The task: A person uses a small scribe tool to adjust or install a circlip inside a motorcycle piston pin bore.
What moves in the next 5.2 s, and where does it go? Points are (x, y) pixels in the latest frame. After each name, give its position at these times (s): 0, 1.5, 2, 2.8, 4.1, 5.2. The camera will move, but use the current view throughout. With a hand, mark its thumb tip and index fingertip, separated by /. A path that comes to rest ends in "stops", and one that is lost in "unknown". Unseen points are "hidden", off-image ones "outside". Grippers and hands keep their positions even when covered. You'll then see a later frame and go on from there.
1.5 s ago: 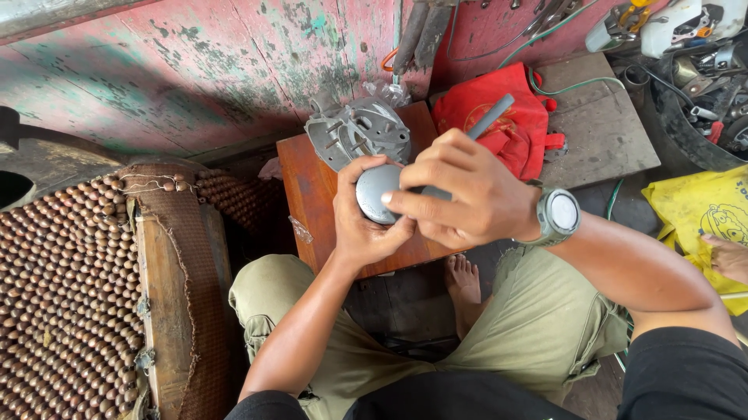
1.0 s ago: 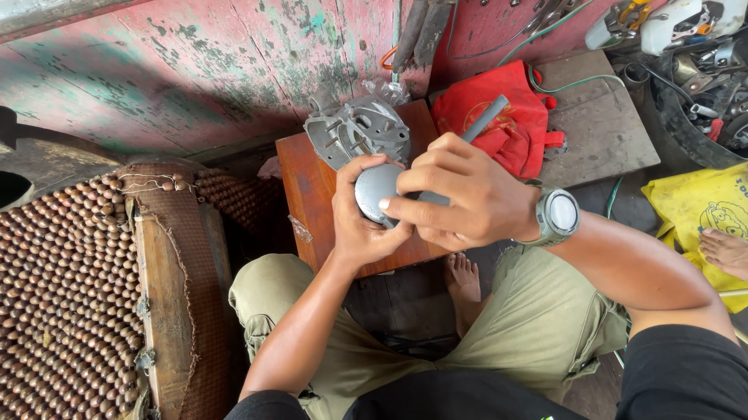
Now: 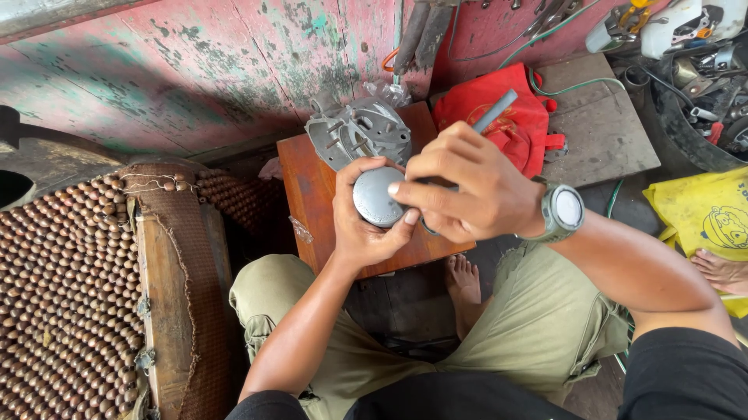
right hand: (425, 192)/(388, 193) (429, 178)/(395, 181) (422, 198)/(390, 201) (423, 190)/(389, 193) (419, 212)/(390, 202) (419, 212)/(393, 193)

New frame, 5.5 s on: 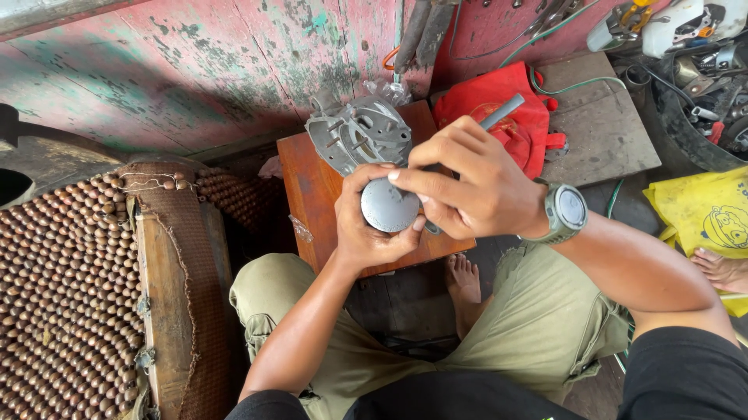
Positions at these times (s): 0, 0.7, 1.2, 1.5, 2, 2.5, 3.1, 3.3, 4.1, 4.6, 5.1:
right hand: (426, 193)/(396, 181) (424, 199)/(396, 185) (426, 189)/(398, 177) (428, 198)/(398, 183) (426, 194)/(396, 177) (426, 204)/(397, 191) (427, 215)/(394, 193) (427, 203)/(398, 185) (429, 198)/(397, 181) (425, 222)/(393, 200) (420, 227)/(390, 212)

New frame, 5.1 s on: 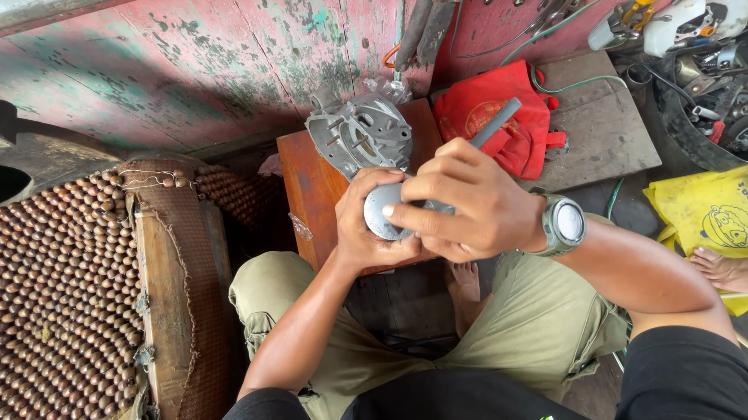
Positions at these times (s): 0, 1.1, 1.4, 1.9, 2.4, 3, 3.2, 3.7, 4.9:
long flat grey tool: (487, 131) (493, 120) (495, 116) (492, 125) (486, 131) (493, 123) (486, 132) (492, 121) (493, 122)
right hand: (420, 226)/(390, 212) (429, 208)/(398, 191) (431, 196)/(399, 182) (429, 215)/(397, 197) (423, 225)/(393, 210) (427, 215)/(396, 195) (420, 229)/(395, 212) (428, 207)/(398, 190) (425, 213)/(397, 193)

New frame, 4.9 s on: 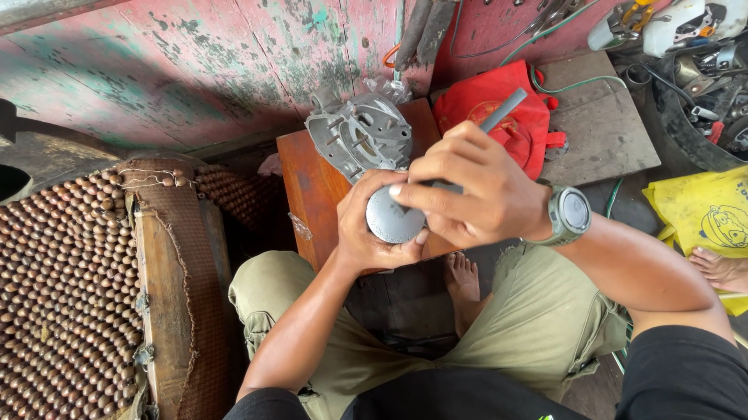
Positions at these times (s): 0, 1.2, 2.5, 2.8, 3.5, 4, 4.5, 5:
silver motorcycle piston: (394, 215) (391, 205) (389, 204) (388, 201) (386, 201) (389, 200) (387, 201) (390, 206)
long flat grey tool: (492, 120) (479, 152) (502, 128) (487, 139) (478, 127) (473, 139) (482, 126) (489, 110)
left hand: (426, 231)/(401, 178) (421, 223)/(405, 178) (408, 219)/(402, 175) (417, 215)/(402, 174) (421, 221)/(402, 174) stops
right hand: (425, 211)/(397, 191) (403, 248)/(383, 242) (409, 211)/(391, 204) (401, 227)/(382, 224) (402, 234)/(387, 223) (399, 241)/(380, 232) (404, 228)/(384, 216) (410, 199)/(392, 191)

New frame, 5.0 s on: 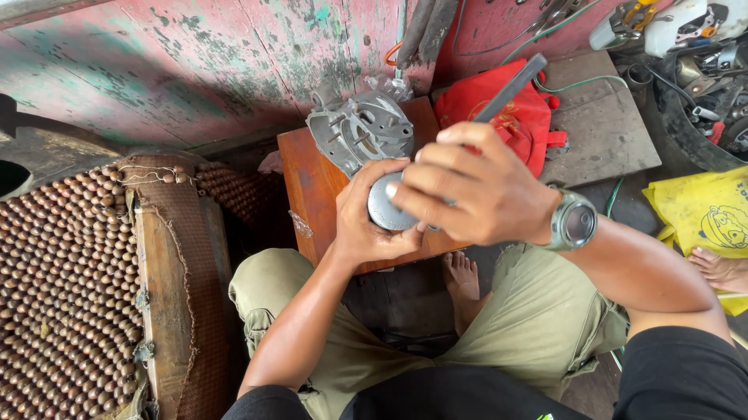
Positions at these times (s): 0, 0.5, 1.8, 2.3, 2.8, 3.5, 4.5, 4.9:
silver motorcycle piston: (393, 203) (397, 203) (401, 206) (396, 198) (396, 185) (396, 198) (394, 188) (396, 186)
long flat grey tool: (493, 107) (493, 104) (505, 107) (495, 124) (487, 130) (500, 117) (490, 126) (488, 128)
left hand: (424, 217)/(403, 166) (428, 215)/(403, 164) (430, 214)/(407, 160) (432, 212)/(401, 154) (408, 193)/(398, 150) (434, 209)/(400, 152) (415, 199)/(402, 160) (419, 201)/(406, 160)
right hand: (413, 196)/(395, 188) (418, 185)/(397, 176) (427, 186)/(396, 175) (411, 213)/(390, 196) (397, 214)/(382, 208) (414, 193)/(390, 182) (401, 209)/(386, 200) (395, 209)/(381, 201)

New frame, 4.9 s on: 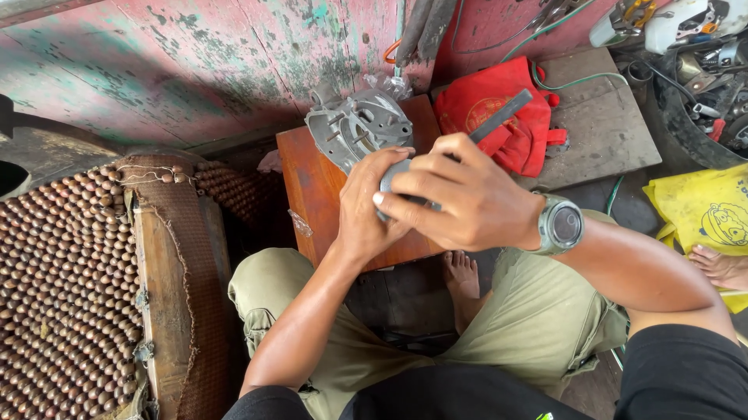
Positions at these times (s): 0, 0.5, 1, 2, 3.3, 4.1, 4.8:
silver motorcycle piston: (395, 184) (399, 199) (401, 199) (396, 185) (396, 184) (398, 184) (403, 199)
long flat grey tool: (487, 126) (501, 111) (501, 111) (487, 131) (486, 137) (490, 135) (506, 113)
right hand: (394, 207)/(381, 199) (416, 182)/(391, 174) (419, 178)/(391, 170) (398, 208)/(380, 201) (390, 211)/(379, 205) (390, 206)/(381, 203) (420, 172)/(390, 162)

